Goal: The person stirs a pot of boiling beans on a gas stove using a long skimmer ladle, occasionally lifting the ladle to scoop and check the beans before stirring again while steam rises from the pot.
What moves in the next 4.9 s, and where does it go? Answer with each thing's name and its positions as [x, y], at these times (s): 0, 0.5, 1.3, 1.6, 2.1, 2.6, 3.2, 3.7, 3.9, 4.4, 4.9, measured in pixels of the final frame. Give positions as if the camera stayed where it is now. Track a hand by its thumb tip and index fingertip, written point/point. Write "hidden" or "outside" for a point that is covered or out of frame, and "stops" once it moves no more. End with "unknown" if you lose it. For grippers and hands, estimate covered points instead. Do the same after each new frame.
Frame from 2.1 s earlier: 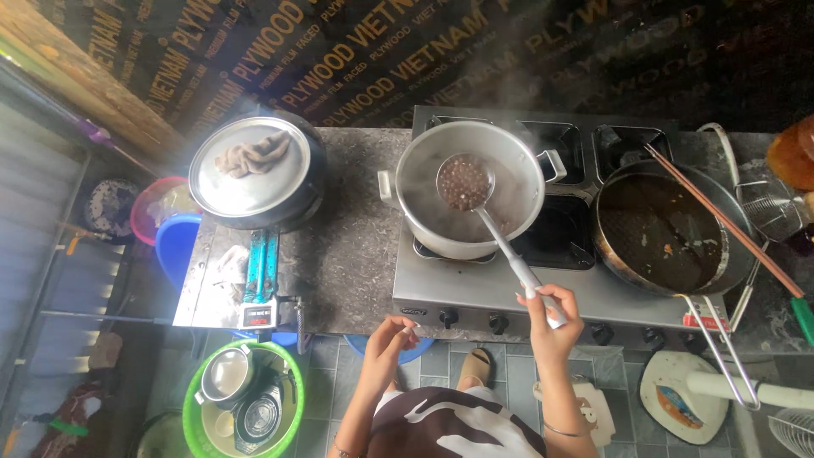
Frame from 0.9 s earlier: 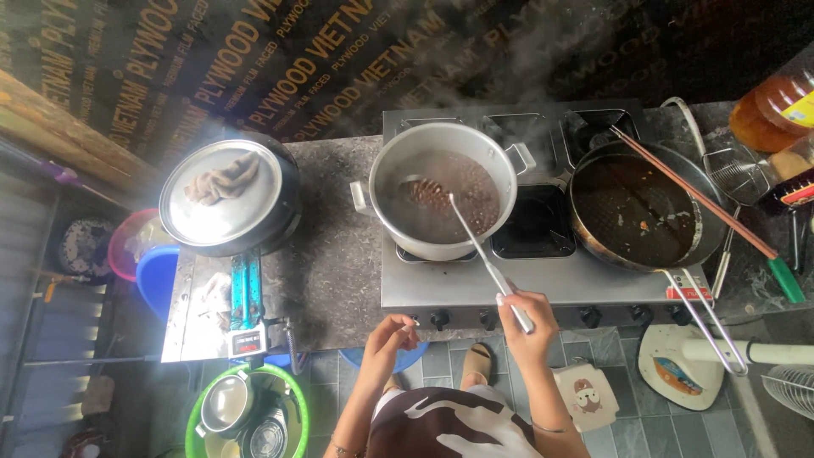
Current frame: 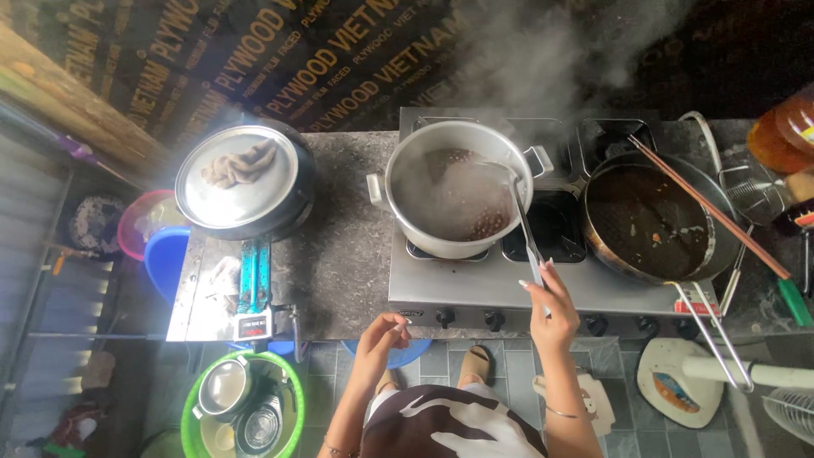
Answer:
long-handled metal skimmer ladle: [523, 216] [520, 227] [465, 226] [473, 230] [473, 230] [472, 229] [484, 231] [520, 217] [518, 214] [516, 208] [512, 209]
right hand: [530, 287]/[529, 283] [544, 250]/[555, 245] [487, 259]/[490, 254] [518, 274]/[515, 270] [501, 292]/[502, 289] [484, 300]/[489, 299] [488, 307]/[493, 303] [507, 279]/[514, 277] [501, 280]/[508, 277] [499, 272]/[506, 268] [496, 268]/[504, 265]

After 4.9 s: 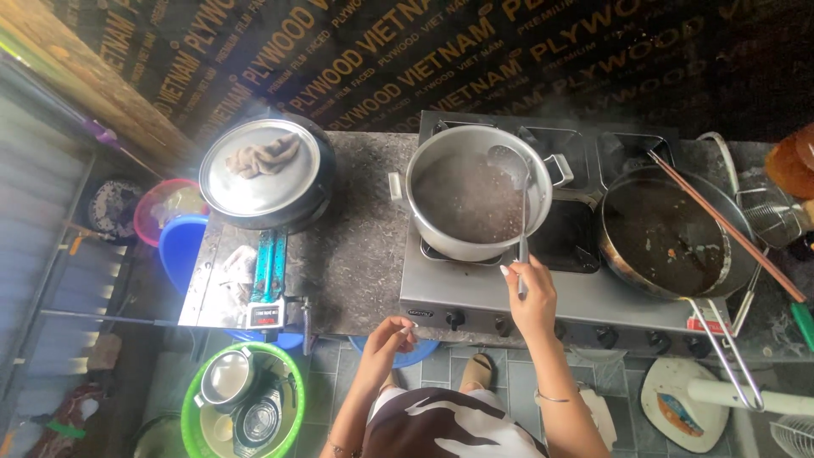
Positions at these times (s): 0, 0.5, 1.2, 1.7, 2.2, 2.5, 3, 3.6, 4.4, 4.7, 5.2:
long-handled metal skimmer ladle: [524, 214] [477, 225] [525, 228] [488, 227] [516, 229] [515, 222] [509, 218] [512, 223] [506, 226] stops
right hand: [506, 271]/[513, 268] [475, 286]/[481, 282] [513, 289]/[518, 286] [486, 286]/[490, 283] [512, 294]/[515, 290] [523, 271]/[524, 271] [562, 269]/[552, 272] [515, 275]/[522, 271] [539, 272]/[552, 260] [538, 278]/[552, 266] [535, 269]/[551, 254]

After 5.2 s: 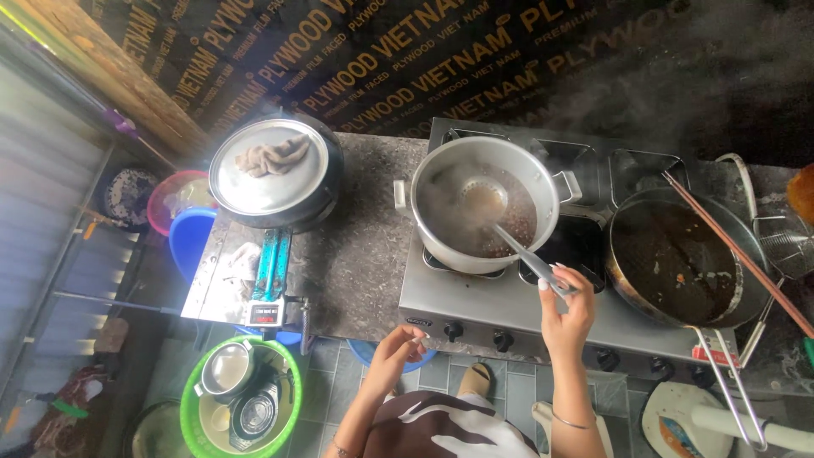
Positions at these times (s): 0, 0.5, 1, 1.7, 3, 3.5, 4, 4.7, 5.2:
left hand: [415, 340]/[421, 338] [416, 341]/[422, 340] [420, 341]/[426, 341] [420, 342]/[427, 340] [421, 338]/[427, 337] [421, 330]/[426, 324] [369, 265]/[365, 251] [409, 306]/[411, 297] [417, 317]/[420, 310]
right hand: [542, 283]/[559, 270] [535, 290]/[550, 275] [537, 295]/[551, 280] [525, 282]/[535, 270] [533, 296]/[546, 280] [519, 258]/[529, 243] [530, 248]/[552, 226] [528, 250]/[539, 231] [508, 245]/[506, 235]

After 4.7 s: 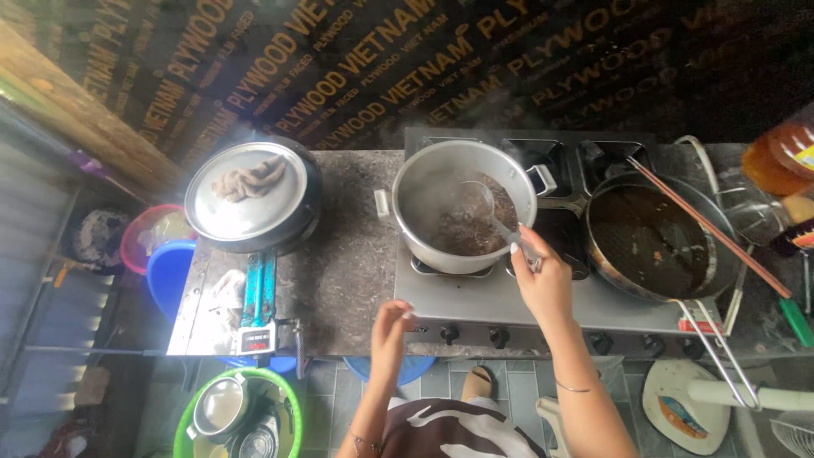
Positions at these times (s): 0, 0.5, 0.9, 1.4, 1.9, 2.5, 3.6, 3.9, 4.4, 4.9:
long-handled metal skimmer ladle: [497, 225] [484, 234] [497, 246] [516, 217] [479, 229] [505, 246] [485, 239] [507, 245] [515, 208] [474, 231]
left hand: [406, 317]/[407, 308] [415, 327]/[417, 320] [400, 327]/[404, 327] [404, 342]/[407, 338] [405, 345]/[408, 341] [419, 346]/[422, 342] stops
right hand: [514, 247]/[522, 227] [494, 244]/[492, 235] [526, 265]/[525, 256] [503, 240]/[512, 239] [478, 247]/[486, 245] [517, 270]/[523, 268] [505, 239]/[496, 231] [540, 244]/[531, 237] [519, 233]/[514, 219] [487, 237]/[482, 231]

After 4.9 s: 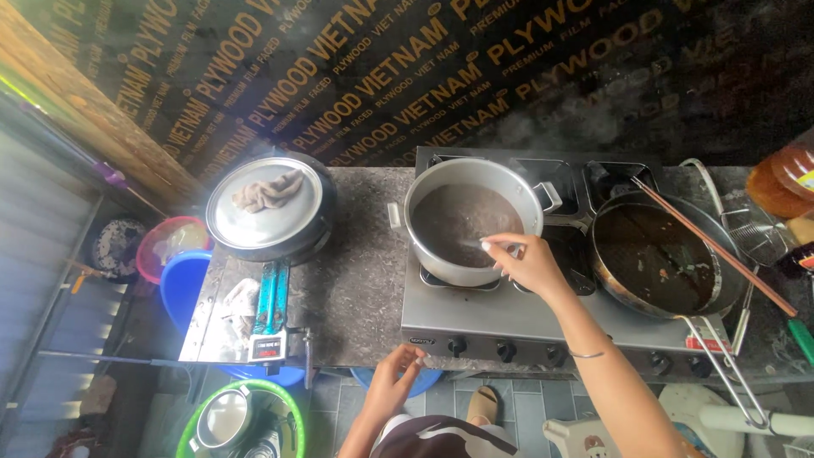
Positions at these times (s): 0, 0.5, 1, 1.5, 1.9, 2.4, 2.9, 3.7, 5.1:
long-handled metal skimmer ladle: [477, 243] [508, 256] [518, 227] [479, 254] [493, 255] [497, 238] [482, 254] [479, 256] [473, 226]
right hand: [489, 249]/[484, 243] [523, 249]/[519, 249] [524, 233]/[522, 226] [491, 254]/[488, 251] [506, 259]/[503, 259] [499, 254]/[496, 249] [487, 290]/[486, 279] [485, 312]/[485, 288] [478, 268]/[480, 251]

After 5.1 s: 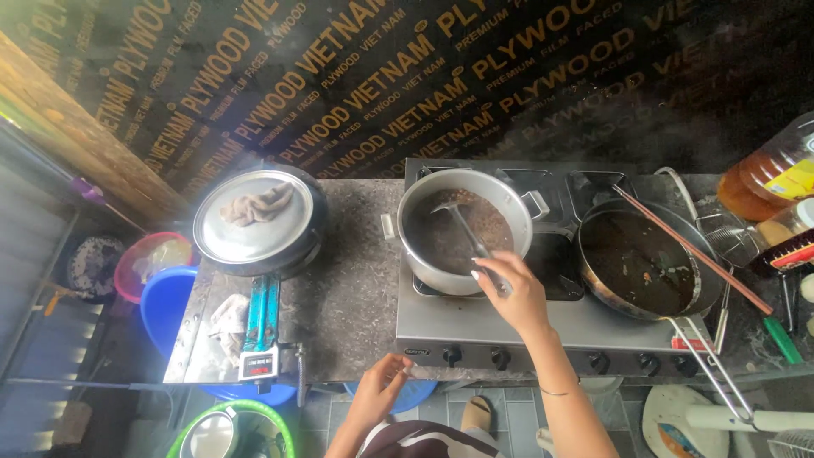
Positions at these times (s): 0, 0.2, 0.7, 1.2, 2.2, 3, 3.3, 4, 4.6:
long-handled metal skimmer ladle: [471, 237] [481, 240] [507, 251] [489, 274] [482, 254] [490, 251] [500, 255] [492, 234] [492, 236]
left hand: [404, 372]/[408, 365] [405, 369]/[407, 365] [408, 373]/[410, 365] [405, 377]/[409, 364] [438, 378]/[438, 368] [431, 381]/[434, 369] [417, 379]/[421, 369] [425, 385]/[427, 375] [427, 387]/[433, 377]
right hand: [477, 277]/[479, 261] [477, 280]/[480, 268] [503, 247]/[522, 256] [514, 279]/[510, 275] [507, 317]/[521, 310] [501, 305]/[507, 301] [521, 290]/[529, 276] [488, 266]/[490, 248] [498, 234]/[495, 217]

